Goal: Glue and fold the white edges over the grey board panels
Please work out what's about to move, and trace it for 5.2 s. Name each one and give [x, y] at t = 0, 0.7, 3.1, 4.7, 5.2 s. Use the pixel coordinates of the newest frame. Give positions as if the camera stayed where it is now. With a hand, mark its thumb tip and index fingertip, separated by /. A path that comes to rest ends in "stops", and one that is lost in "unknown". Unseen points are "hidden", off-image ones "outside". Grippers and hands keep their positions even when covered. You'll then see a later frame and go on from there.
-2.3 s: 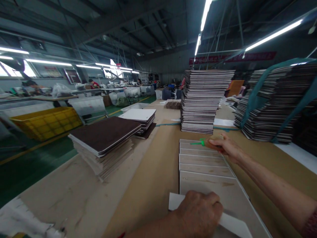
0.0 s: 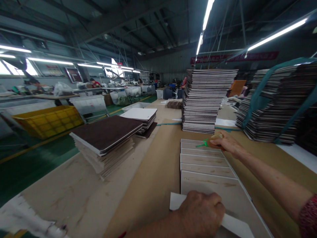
glue bottle with green nozzle: [213, 142] [215, 141] [220, 139] [214, 138] [199, 137]
right hand: [210, 141]/[213, 138] [211, 141]/[215, 138] [216, 137]/[222, 136] [210, 137]/[215, 135] [197, 136]/[201, 135]

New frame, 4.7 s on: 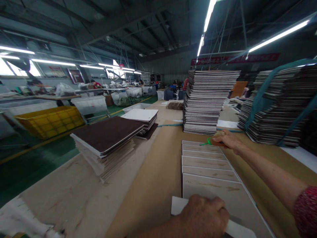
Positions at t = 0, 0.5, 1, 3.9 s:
glue bottle with green nozzle: [216, 139] [201, 139] [223, 141] hidden
right hand: [212, 139]/[218, 136] [199, 137]/[203, 136] [220, 140]/[225, 138] unknown

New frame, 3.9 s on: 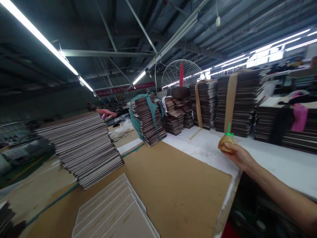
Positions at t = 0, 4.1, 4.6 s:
glue bottle with green nozzle: [227, 143] [203, 151] [203, 151]

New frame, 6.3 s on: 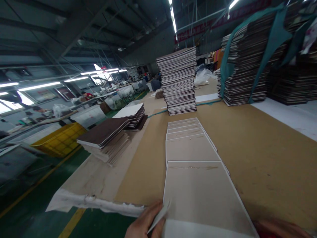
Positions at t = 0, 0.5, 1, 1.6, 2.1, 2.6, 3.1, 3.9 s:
bunch of white strips: [159, 217] [177, 211] [199, 203] [210, 213] [206, 208] [206, 206] [206, 199] [201, 195]
grey board panel with white edges: [202, 200] [197, 195] stops
white strip: [206, 231] outside stops

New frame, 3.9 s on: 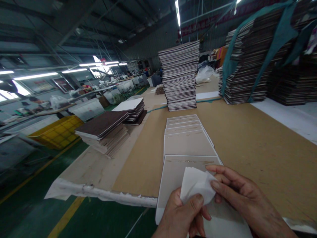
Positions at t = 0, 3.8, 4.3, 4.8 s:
bunch of white strips: [196, 186] [165, 154] stops
left hand: [202, 193]/[207, 216] [170, 154]/[168, 161] [169, 154]/[168, 160] [171, 154]/[167, 158]
right hand: [211, 181]/[204, 174] [216, 161]/[222, 157] unknown

